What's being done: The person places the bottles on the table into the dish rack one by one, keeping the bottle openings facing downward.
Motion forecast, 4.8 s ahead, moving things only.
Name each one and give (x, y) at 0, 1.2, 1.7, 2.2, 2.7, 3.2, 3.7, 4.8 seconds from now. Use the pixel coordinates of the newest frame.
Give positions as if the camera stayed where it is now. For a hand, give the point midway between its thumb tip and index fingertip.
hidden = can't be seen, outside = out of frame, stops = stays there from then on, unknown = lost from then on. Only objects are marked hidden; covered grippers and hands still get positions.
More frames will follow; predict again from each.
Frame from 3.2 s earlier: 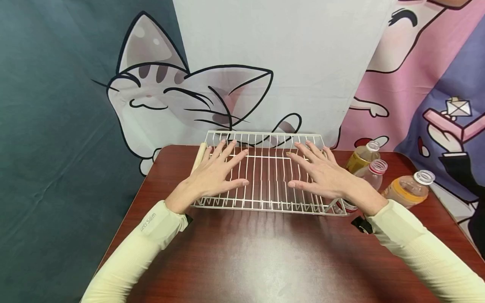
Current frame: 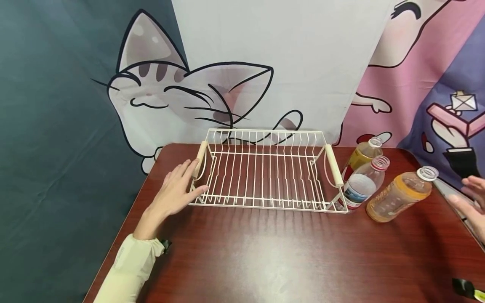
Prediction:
clear plastic bottle with orange label: (399, 196) (399, 196) (398, 195) (414, 189) (446, 150) (392, 124) (318, 143) (286, 161)
right hand: (464, 186) (408, 202) (397, 201) (415, 194) (454, 156) (394, 133) (328, 148) (297, 162)

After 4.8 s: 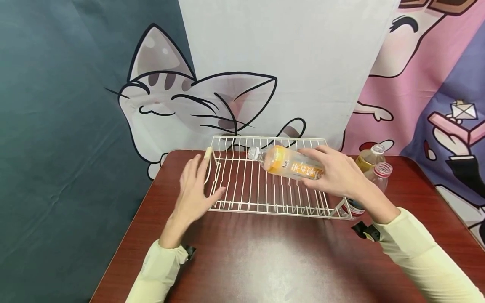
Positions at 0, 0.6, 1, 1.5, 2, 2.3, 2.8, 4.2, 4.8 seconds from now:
clear plastic bottle with orange label: (292, 164) (280, 168) (277, 174) (274, 171) (270, 166) (276, 165) (281, 167) (319, 117) (283, 131)
left hand: (215, 173) (261, 169) (266, 169) (255, 168) (242, 163) (247, 163) (253, 164) (206, 179) (211, 185)
right hand: (300, 167) (289, 171) (286, 176) (290, 170) (311, 168) (297, 174) (293, 169) (320, 115) (286, 123)

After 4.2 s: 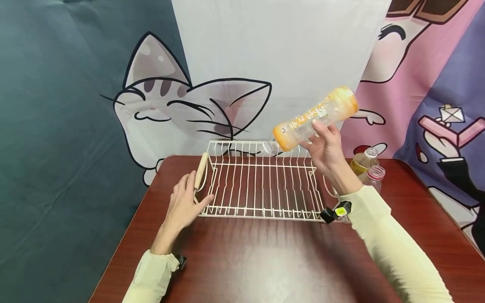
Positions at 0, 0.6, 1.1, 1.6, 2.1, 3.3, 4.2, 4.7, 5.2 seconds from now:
clear plastic bottle with orange label: (312, 120) (278, 135) (266, 144) (256, 152) stops
right hand: (313, 118) (281, 127) (267, 135) (258, 143) (256, 149) (271, 139) (391, 117) (399, 174) (366, 202)

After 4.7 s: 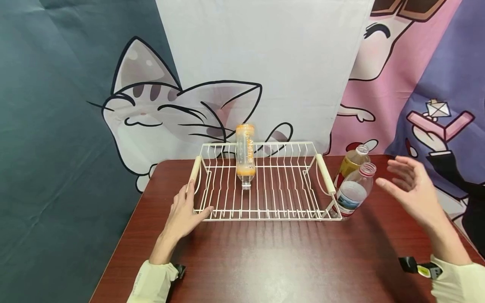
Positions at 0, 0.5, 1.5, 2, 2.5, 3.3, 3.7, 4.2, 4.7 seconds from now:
clear water bottle with red and white label: (355, 190) (355, 190) (355, 189) (362, 185) (370, 162) (318, 153) (297, 153) (282, 156) (271, 163)
right hand: (388, 170) (359, 199) (350, 197) (359, 190) (367, 168) (317, 156) (298, 157) (284, 161) (273, 166)

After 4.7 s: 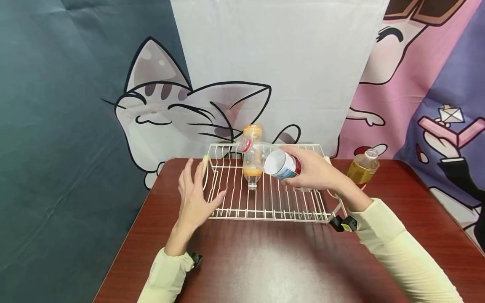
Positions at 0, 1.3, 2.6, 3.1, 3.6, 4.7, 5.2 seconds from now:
clear water bottle with red and white label: (278, 163) (267, 176) (262, 165) (274, 169) (274, 168) (313, 113) (291, 130)
left hand: (213, 177) (255, 172) (239, 164) (250, 168) (252, 167) (200, 184) (206, 193)
right hand: (280, 167) (268, 180) (288, 176) (290, 173) (290, 171) (320, 101) (296, 118)

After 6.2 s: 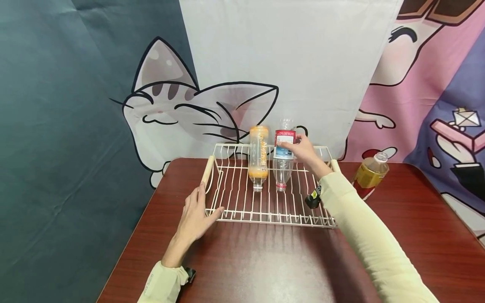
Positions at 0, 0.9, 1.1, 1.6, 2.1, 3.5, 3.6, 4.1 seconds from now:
right hand: (286, 141) (285, 146) (283, 148) (286, 147) (301, 138) (396, 145) (393, 152) (375, 174)

